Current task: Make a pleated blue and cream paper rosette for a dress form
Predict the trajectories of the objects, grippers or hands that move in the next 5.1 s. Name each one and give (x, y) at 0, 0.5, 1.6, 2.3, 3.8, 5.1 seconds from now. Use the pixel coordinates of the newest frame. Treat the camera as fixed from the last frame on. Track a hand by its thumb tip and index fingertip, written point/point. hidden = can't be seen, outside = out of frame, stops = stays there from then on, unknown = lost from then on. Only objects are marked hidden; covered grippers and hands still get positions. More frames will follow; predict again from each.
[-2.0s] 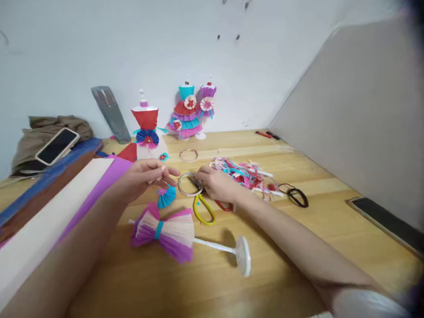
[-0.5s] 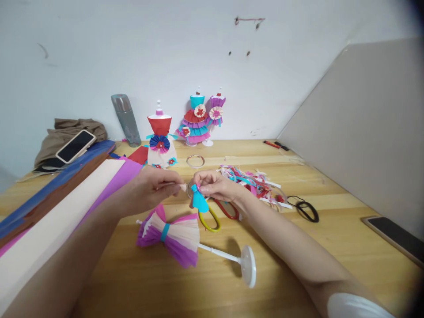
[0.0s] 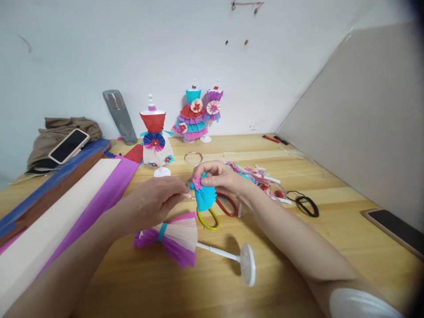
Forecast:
blue pleated paper fan with pink flower: (204, 193) (198, 195) (199, 193) (178, 203) (176, 208) (176, 208)
cream pleated paper fan: (187, 195) (186, 192) (184, 187) (171, 172) (181, 180) (181, 165)
left hand: (183, 193)/(183, 203) (185, 188)/(176, 203) (179, 185)/(184, 192) (174, 172)/(173, 177) (179, 179)/(174, 191) (196, 185)/(191, 186)
right hand: (201, 184)/(197, 183) (197, 185)/(194, 183) (199, 183)/(195, 180) (180, 195)/(179, 195) (183, 180)/(184, 185) (194, 175)/(196, 184)

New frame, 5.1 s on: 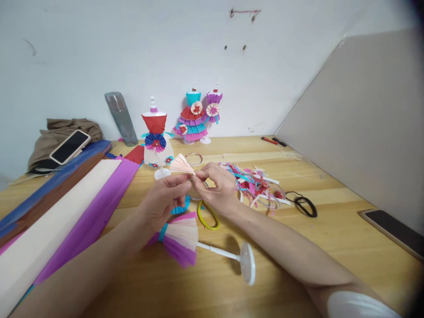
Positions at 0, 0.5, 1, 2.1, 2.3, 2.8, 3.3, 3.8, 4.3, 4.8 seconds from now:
cream pleated paper fan: (182, 165) (173, 171) (164, 163) (190, 180) (191, 181) (197, 178) (200, 172) (199, 175) (190, 174) (198, 192)
left hand: (197, 185)/(191, 186) (188, 181)/(179, 197) (180, 172)/(174, 182) (175, 177)/(176, 185) (177, 177)/(178, 185) (181, 179)/(180, 186) (183, 182)/(190, 170) (180, 178)/(183, 178) (174, 174)/(172, 183) (183, 188)/(177, 201)
right hand: (195, 175)/(197, 184) (188, 181)/(183, 184) (188, 182)/(175, 169) (180, 190)/(178, 169) (182, 184)/(181, 175) (188, 178)/(187, 179) (190, 174)/(191, 174) (188, 178)/(188, 176) (195, 174)/(193, 172) (189, 177)/(193, 179)

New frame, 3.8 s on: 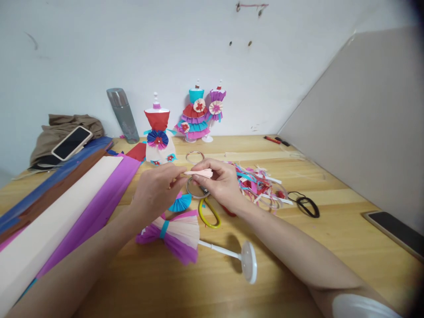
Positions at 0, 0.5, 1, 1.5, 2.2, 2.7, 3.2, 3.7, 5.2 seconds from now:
cream pleated paper fan: (201, 173) (192, 171) (200, 190) (192, 164) (194, 165) (196, 173) (203, 194) (201, 176) (204, 190)
left hand: (183, 175)/(186, 176) (176, 171)/(174, 181) (185, 186)/(179, 198) (179, 172)/(174, 186) (181, 172)/(179, 185) (182, 174)/(179, 186) (189, 192)/(188, 200) (188, 180)/(182, 191) (192, 191)/(188, 198)
right hand: (190, 175)/(191, 173) (198, 172)/(196, 170) (191, 175)/(195, 176) (185, 178)/(197, 185) (192, 173)/(193, 175) (195, 168)/(193, 171) (190, 179)/(194, 183) (202, 164)/(206, 173) (191, 176)/(198, 183)

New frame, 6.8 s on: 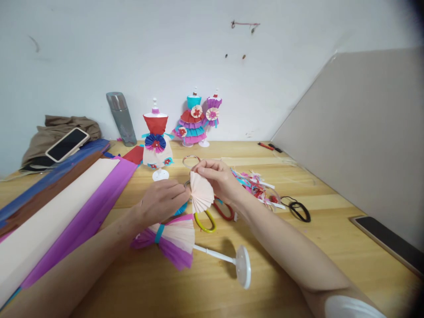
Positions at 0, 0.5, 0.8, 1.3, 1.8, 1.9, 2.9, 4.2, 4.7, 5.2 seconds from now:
blue pleated paper fan with pink flower: (181, 209) (181, 209) (168, 211) (173, 202) (177, 225) (167, 222) (144, 240) (178, 224) (171, 217) (169, 206)
cream pleated paper fan: (201, 192) (182, 165) (176, 170) (170, 170) (172, 170) (173, 168) (162, 162) (178, 173) (163, 164) (156, 167)
left hand: (185, 192)/(183, 200) (167, 170)/(169, 179) (165, 177)/(164, 185) (161, 177)/(161, 183) (160, 177)/(160, 187) (162, 177)/(161, 186) (151, 171)/(152, 178) (176, 185)/(173, 188) (165, 178)/(164, 183) (170, 179)/(163, 184)
right hand: (196, 171)/(197, 175) (181, 191)/(186, 193) (176, 204)/(179, 203) (183, 192)/(183, 192) (190, 202)/(190, 198) (185, 200)/(187, 194) (172, 211)/(179, 205) (187, 201)/(182, 196) (184, 196)/(177, 194) (184, 190)/(183, 191)

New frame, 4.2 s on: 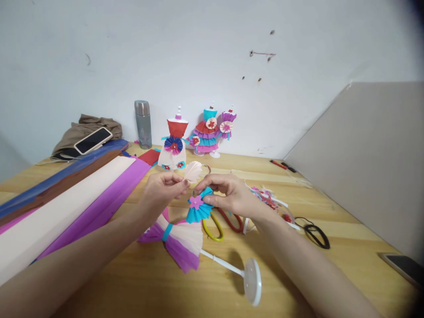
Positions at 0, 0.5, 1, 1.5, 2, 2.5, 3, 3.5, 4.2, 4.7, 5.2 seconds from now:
blue pleated paper fan with pink flower: (199, 207) (194, 201) (191, 192) (191, 193) (188, 208) (183, 200) (178, 192) (173, 184) (178, 196) (183, 205) (183, 206)
cream pleated paper fan: (193, 172) (181, 162) (174, 164) (191, 172) (199, 197) (206, 196) (203, 190) (204, 190) (207, 194) stops
left hand: (191, 183)/(187, 186) (182, 175)/(180, 180) (185, 177)/(178, 181) (183, 179)/(181, 182) (189, 198)/(183, 202) (183, 197)/(183, 201) (183, 195)/(181, 202) (182, 195)/(182, 203) (191, 197)/(185, 203) (192, 199)/(187, 204) (192, 200)/(189, 202)
right hand: (200, 199)/(196, 194) (197, 195)/(191, 192) (197, 189)/(196, 190) (208, 179)/(206, 177) (193, 207)/(187, 181) (199, 195)/(192, 180) (197, 189)/(193, 187) (190, 198)/(197, 196) (195, 200)/(198, 200) stops

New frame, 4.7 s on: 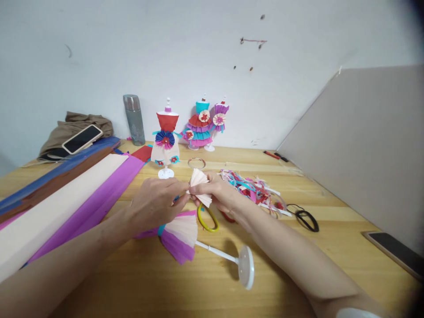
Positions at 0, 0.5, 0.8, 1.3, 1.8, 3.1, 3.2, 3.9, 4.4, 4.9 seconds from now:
blue pleated paper fan with pink flower: (176, 200) (176, 200) (177, 204) (181, 205) (177, 192) (177, 183) (178, 183) (179, 184) (177, 183) (175, 184)
cream pleated paper fan: (200, 186) (201, 187) (205, 180) (205, 181) (193, 193) (207, 175) (207, 177) (210, 173) (203, 178) (199, 181)
left hand: (185, 193)/(181, 198) (185, 193)/(183, 196) (189, 199)/(190, 180) (180, 180)/(186, 166) (177, 168)/(174, 160) (187, 188)/(184, 189) (187, 188)/(184, 190) (185, 187)/(185, 191) (185, 186)/(183, 190) (182, 184)/(180, 189)
right hand: (188, 194)/(191, 193) (188, 193)/(190, 192) (193, 184)/(195, 185) (191, 187)/(196, 187) (185, 208)/(191, 205) (196, 183)/(194, 179) (195, 186)/(193, 181) (198, 181)/(196, 180) (193, 184)/(198, 186) (190, 184)/(192, 186)

